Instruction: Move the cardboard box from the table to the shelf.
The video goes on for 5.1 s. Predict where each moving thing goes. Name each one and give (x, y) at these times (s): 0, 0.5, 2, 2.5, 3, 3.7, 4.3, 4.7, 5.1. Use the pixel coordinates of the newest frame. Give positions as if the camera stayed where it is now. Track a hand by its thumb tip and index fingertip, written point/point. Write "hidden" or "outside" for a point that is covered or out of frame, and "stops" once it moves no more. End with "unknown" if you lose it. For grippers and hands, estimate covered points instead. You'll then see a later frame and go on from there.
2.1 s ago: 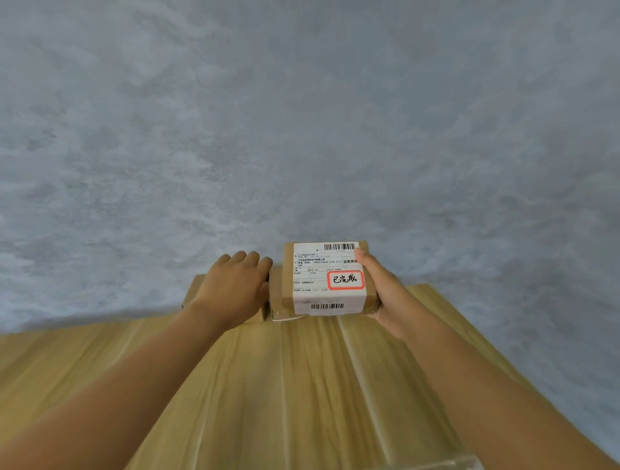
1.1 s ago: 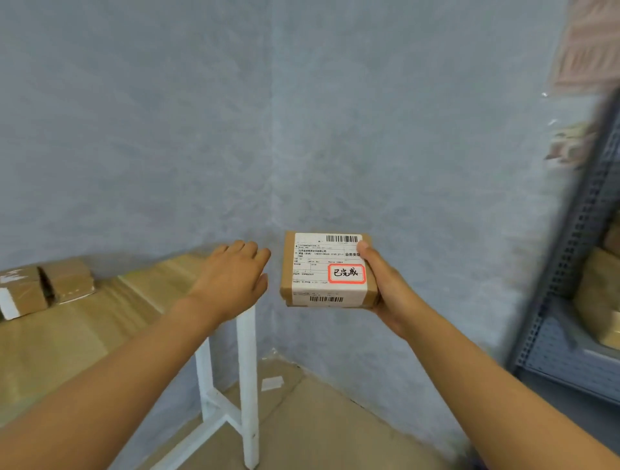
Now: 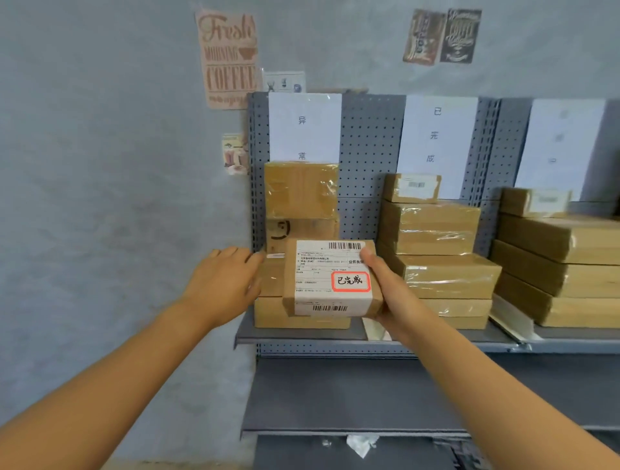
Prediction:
small cardboard box labeled 已完成: (331, 279) (473, 260) (471, 189) (460, 190) (454, 190) (487, 187) (487, 187) hidden hidden
left hand: (253, 283)/(251, 271) (404, 257)/(399, 246) (459, 269)/(446, 255) (458, 268)/(445, 252) (456, 270)/(443, 254) (453, 258)/(439, 249) (412, 287)/(396, 280) (372, 344)/(345, 332) outside
right hand: (362, 251)/(343, 258) (509, 238)/(484, 242) (490, 175)/(486, 189) (475, 180)/(472, 189) (468, 178)/(466, 185) (464, 194)/(455, 179) (436, 276)/(415, 262) (397, 313)/(370, 300) (247, 424)/(188, 392)

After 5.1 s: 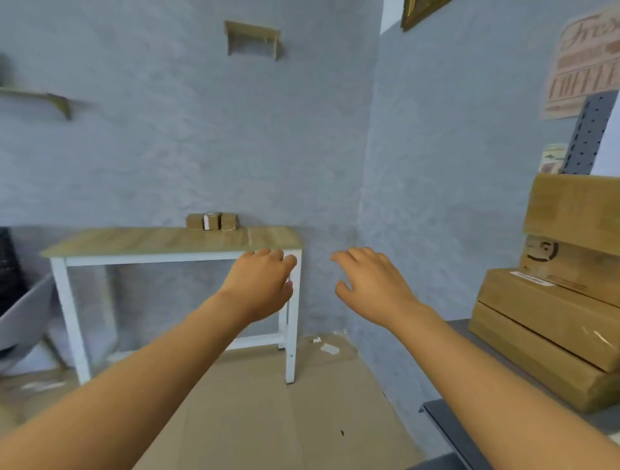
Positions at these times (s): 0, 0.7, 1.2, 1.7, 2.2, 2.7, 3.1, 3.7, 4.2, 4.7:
small cardboard box with ragged 处理中 label: (229, 222) (229, 222) (229, 222) (229, 222) (229, 222) (229, 222) (229, 224) (228, 223) (229, 207) (224, 190)
left hand: (293, 274)/(292, 258) (207, 227)/(205, 221) (189, 215)/(188, 210) (183, 206)/(183, 203) (208, 205)/(208, 203) (211, 206)/(211, 205) (214, 206)/(214, 205) (217, 203)/(217, 202) (220, 199)/(217, 199) (226, 184)/(218, 188)
right hand: (340, 276)/(332, 251) (238, 231)/(236, 224) (218, 218)/(214, 210) (207, 208)/(205, 203) (226, 208)/(225, 204) (230, 213)/(232, 210) (227, 217)/(235, 218) (225, 216)/(228, 221) (226, 201)/(235, 202) (225, 191)/(232, 182)

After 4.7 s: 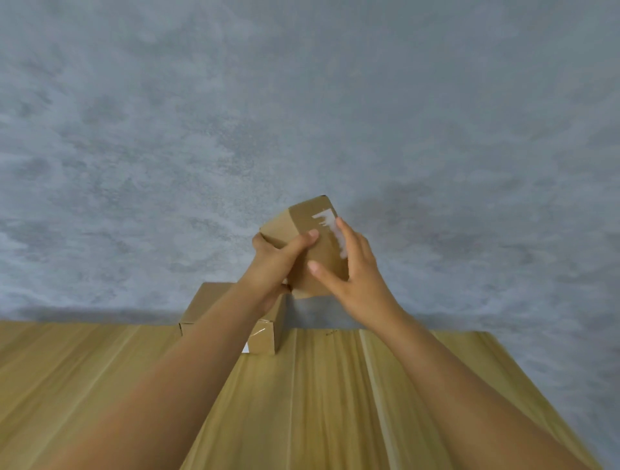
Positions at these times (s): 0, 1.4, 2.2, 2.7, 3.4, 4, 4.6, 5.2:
small cardboard box with ragged 处理中 label: (305, 244) (279, 273) (307, 291) (333, 331) hidden hidden hidden hidden
left hand: (316, 230)/(282, 231) (272, 267)/(263, 261) (268, 296)/(271, 284) (273, 321)/(275, 305) outside unknown
right hand: (310, 264)/(336, 216) (287, 280)/(302, 279) (305, 311)/(322, 279) (330, 360)/(354, 316) unknown

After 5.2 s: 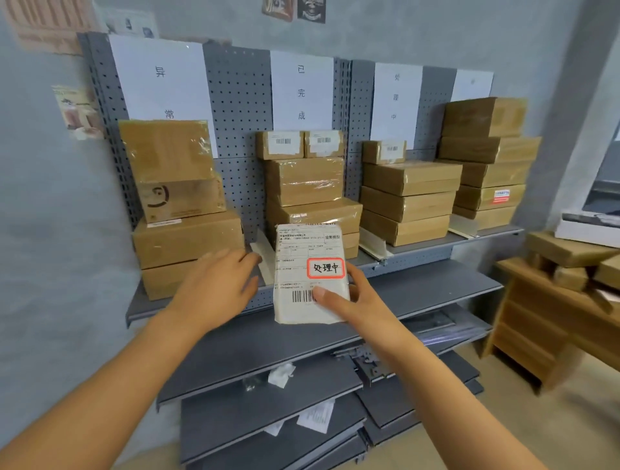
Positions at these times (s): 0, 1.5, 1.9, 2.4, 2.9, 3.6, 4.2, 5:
small cardboard box with ragged 处理中 label: (311, 274) (458, 157) (452, 136) (430, 146) (421, 149) (446, 144) (446, 144) hidden
left hand: (249, 281)/(250, 267) (415, 170)/(409, 163) (437, 167)/(423, 165) (437, 171)/(424, 165) (437, 169)/(423, 166) (430, 163)/(422, 163) (411, 228)/(395, 230) (354, 424)/(306, 427)
right hand: (311, 292)/(329, 260) (468, 161)/(454, 156) (457, 135)/(443, 136) (429, 140)/(423, 146) (418, 141)/(418, 146) (427, 148)/(422, 140) (405, 219)/(394, 213) (332, 357)/(300, 356)

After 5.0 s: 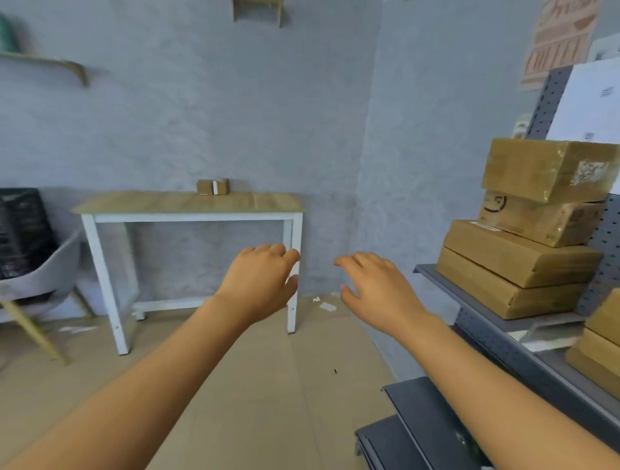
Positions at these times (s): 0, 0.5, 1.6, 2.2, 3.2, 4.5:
small cardboard box with 处理中 label and torn sticker: (221, 187) (221, 187) (221, 187) (221, 187) (220, 186) (218, 168)
left hand: (298, 269)/(296, 253) (249, 220)/(249, 210) (205, 177)/(204, 174) (213, 174)/(211, 172) (207, 181)/(206, 181) (216, 161)/(213, 166)
right hand: (346, 283)/(339, 263) (282, 227)/(275, 213) (226, 183)/(221, 177) (228, 179)/(224, 173) (219, 177)/(225, 185) (222, 163)/(217, 167)

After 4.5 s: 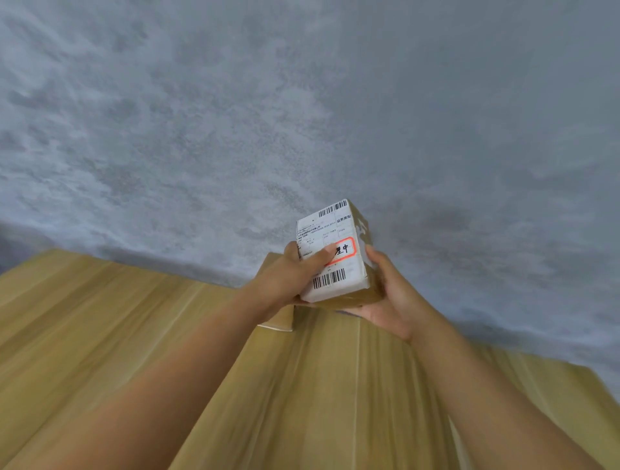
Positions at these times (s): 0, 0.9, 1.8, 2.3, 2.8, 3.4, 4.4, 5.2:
small cardboard box with 处理中 label and torn sticker: (336, 254) (356, 239) (388, 257) (416, 308) outside hidden hidden hidden
left hand: (336, 245)/(319, 248) (326, 229)/(331, 208) (334, 252)/(333, 234) (318, 303)/(321, 289) outside/(440, 464) unknown
right hand: (359, 249)/(334, 252) (340, 263)/(363, 226) (385, 284)/(396, 243) (399, 354)/(437, 288) unknown

